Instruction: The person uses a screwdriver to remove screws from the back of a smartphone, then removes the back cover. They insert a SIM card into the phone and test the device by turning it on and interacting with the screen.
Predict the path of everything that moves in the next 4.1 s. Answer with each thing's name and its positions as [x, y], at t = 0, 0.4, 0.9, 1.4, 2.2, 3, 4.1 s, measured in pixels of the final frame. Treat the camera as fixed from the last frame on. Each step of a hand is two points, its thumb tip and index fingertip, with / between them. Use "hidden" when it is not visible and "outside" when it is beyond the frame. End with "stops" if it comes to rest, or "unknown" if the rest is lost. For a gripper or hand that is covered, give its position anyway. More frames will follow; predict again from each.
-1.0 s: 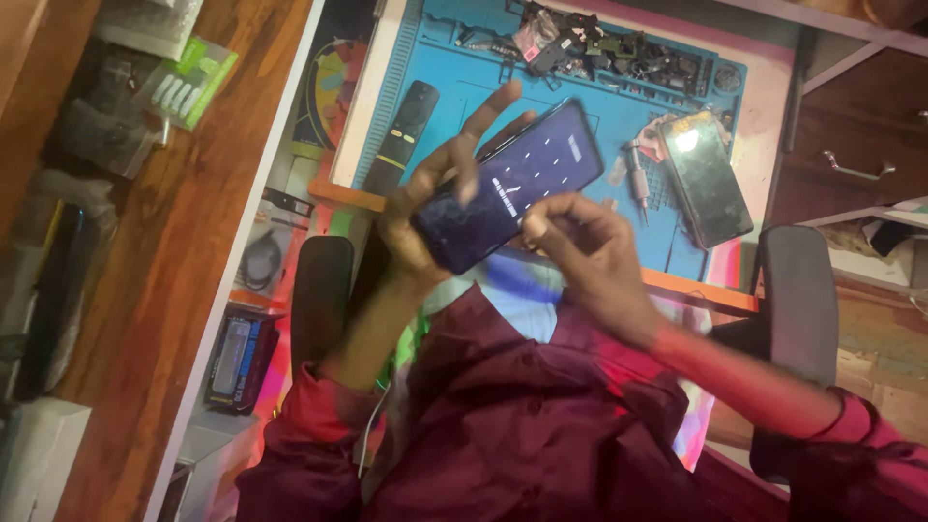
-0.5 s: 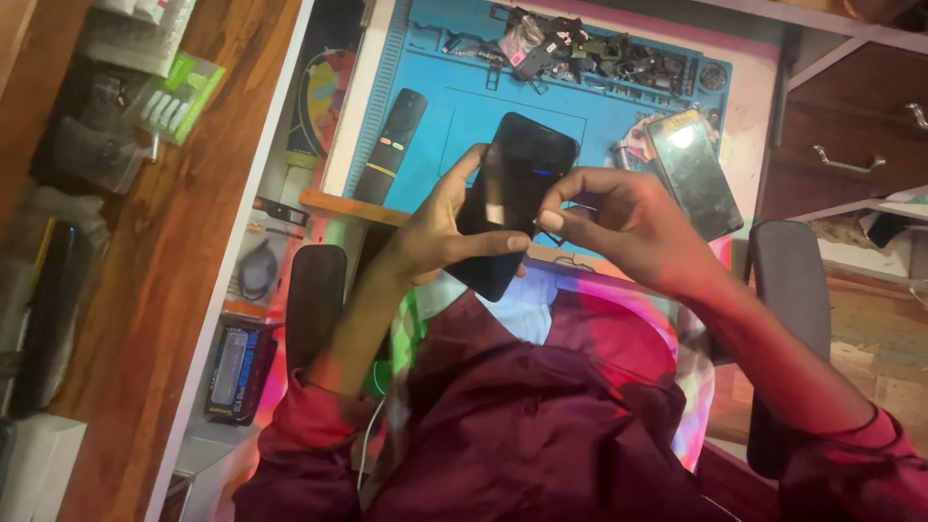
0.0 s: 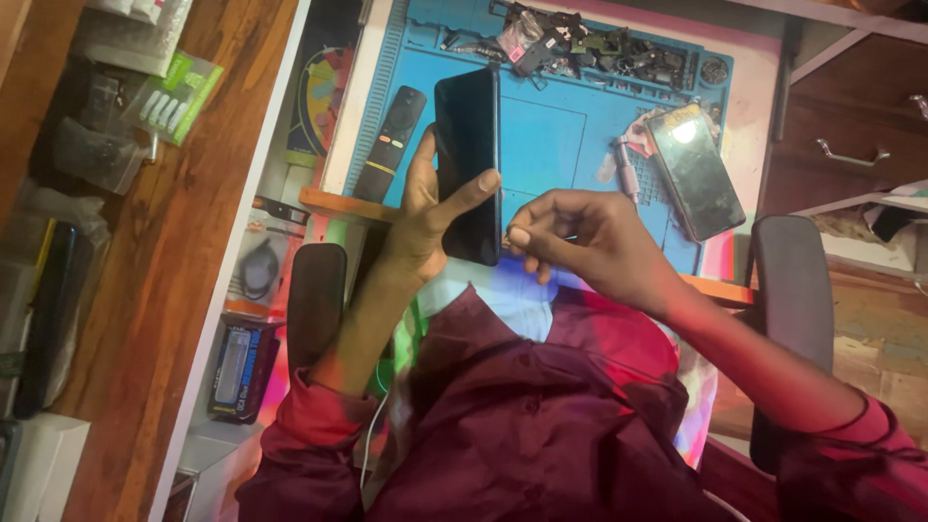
dark smartphone with purple lock screen: [468, 165] [476, 171] [480, 175] [475, 176] [486, 179] [474, 174] [535, 210]
left hand: [495, 182]/[474, 127] [511, 194]/[478, 122] [516, 189]/[483, 138] [511, 186]/[477, 140] [512, 193]/[487, 141] [505, 191]/[478, 135] [527, 234]/[511, 151]
right hand: [520, 239]/[513, 239] [518, 247]/[518, 245] [520, 237]/[519, 238] [527, 241]/[509, 215] [523, 248]/[520, 241] [524, 246]/[516, 240] [576, 202]/[589, 205]

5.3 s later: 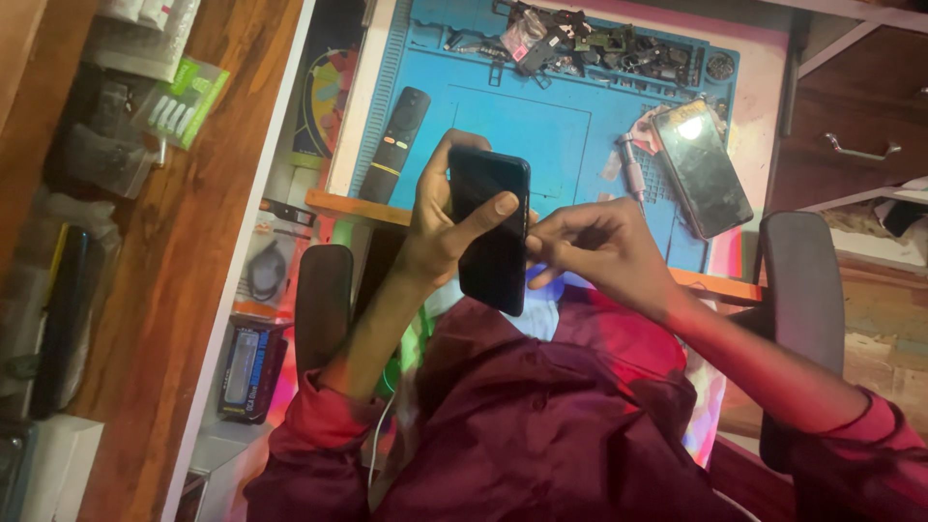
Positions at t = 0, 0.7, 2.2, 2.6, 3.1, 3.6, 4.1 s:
left hand: [511, 201]/[488, 154] [517, 205]/[494, 162] [516, 199]/[493, 157] [516, 201]/[492, 159] [514, 205]/[490, 161] [513, 201]/[487, 159] [447, 146]/[474, 132]
right hand: [540, 245]/[527, 246] [540, 250]/[531, 254] [543, 243]/[535, 248] [545, 249]/[535, 249] [540, 251]/[536, 256] [541, 246]/[534, 252] [522, 235]/[506, 231]

